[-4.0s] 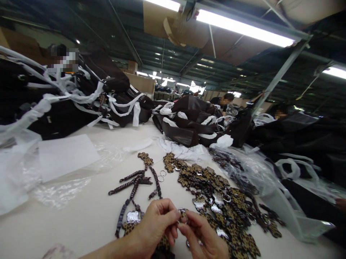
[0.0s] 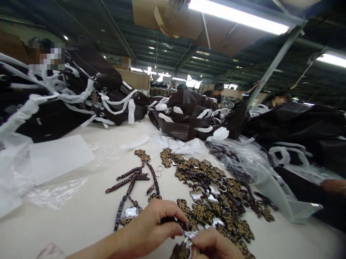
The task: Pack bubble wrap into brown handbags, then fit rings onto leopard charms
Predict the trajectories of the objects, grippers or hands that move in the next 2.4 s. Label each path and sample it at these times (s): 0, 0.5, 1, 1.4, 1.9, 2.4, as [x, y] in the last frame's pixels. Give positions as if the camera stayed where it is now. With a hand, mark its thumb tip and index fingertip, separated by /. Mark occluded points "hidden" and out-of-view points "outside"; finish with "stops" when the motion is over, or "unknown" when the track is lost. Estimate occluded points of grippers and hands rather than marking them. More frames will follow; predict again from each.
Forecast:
silver key ring: hidden [181, 240] [226, 212] [285, 172] [245, 199] hidden
leopard bear charm: hidden [173, 251] [206, 220] hidden hidden hidden
brown braided strap: [169, 220] [170, 229] [191, 228] hidden hidden hidden
left hand: [181, 233]/[190, 231] [178, 237]/[188, 242] [169, 236]/[184, 220] [157, 196]/[163, 195] [142, 171]/[145, 176] [134, 168]/[138, 172]

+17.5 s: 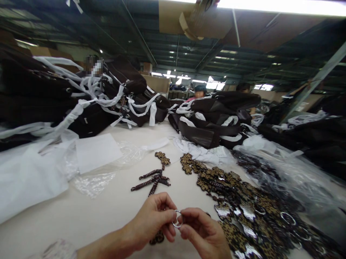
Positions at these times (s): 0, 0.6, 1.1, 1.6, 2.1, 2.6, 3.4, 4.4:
silver key ring: [177, 219] [178, 220] [183, 217] [182, 217] [181, 221] [182, 234] [177, 223] [177, 234]
left hand: [181, 214]/[175, 211] [183, 216]/[174, 214] [179, 221]/[181, 215] [182, 218]/[177, 219] [184, 219]/[177, 225] [181, 239]/[181, 237] [181, 220]/[175, 220] [186, 220]/[176, 235]
right hand: [181, 225]/[180, 217] [180, 224]/[178, 218] [184, 216]/[185, 212] [182, 221]/[181, 214] [181, 231]/[182, 215] [177, 249]/[177, 236] [181, 230]/[179, 218] [180, 234]/[175, 228]

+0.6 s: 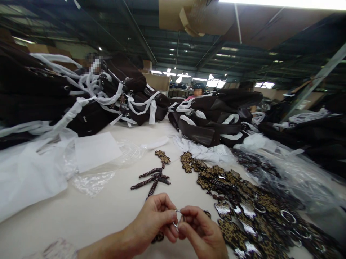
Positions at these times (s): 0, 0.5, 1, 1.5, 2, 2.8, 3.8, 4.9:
silver key ring: [178, 219] [183, 216] [182, 216] [181, 220] [182, 234] [177, 223] [176, 234] [181, 223]
left hand: [183, 215]/[174, 213] [179, 220]/[181, 215] [182, 217]/[177, 218] [184, 219]/[177, 224] [181, 238]/[181, 237] [181, 219]/[174, 220] [186, 220]/[176, 234] [184, 222]/[176, 227]
right hand: [180, 223]/[178, 217] [184, 215]/[185, 211] [182, 221]/[181, 213] [181, 230]/[182, 214] [177, 248]/[177, 235] [181, 229]/[179, 217] [180, 234]/[175, 228] [185, 230]/[183, 221]

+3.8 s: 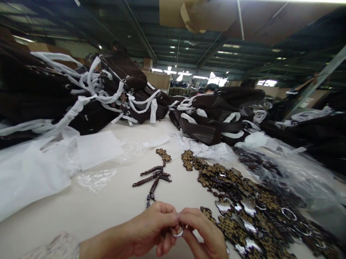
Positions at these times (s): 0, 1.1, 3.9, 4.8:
silver key ring: [178, 229] [182, 219] [193, 221] [183, 232]
leopard bear charm: [158, 233] [158, 233] [160, 227] [162, 217]
left hand: [187, 215]/[177, 229] [185, 218]/[177, 222] [153, 236]/[164, 221] [171, 220]/[168, 202]
right hand: [181, 229]/[177, 223] [186, 225]/[184, 217] [194, 225]/[194, 221] [178, 244]/[183, 234]

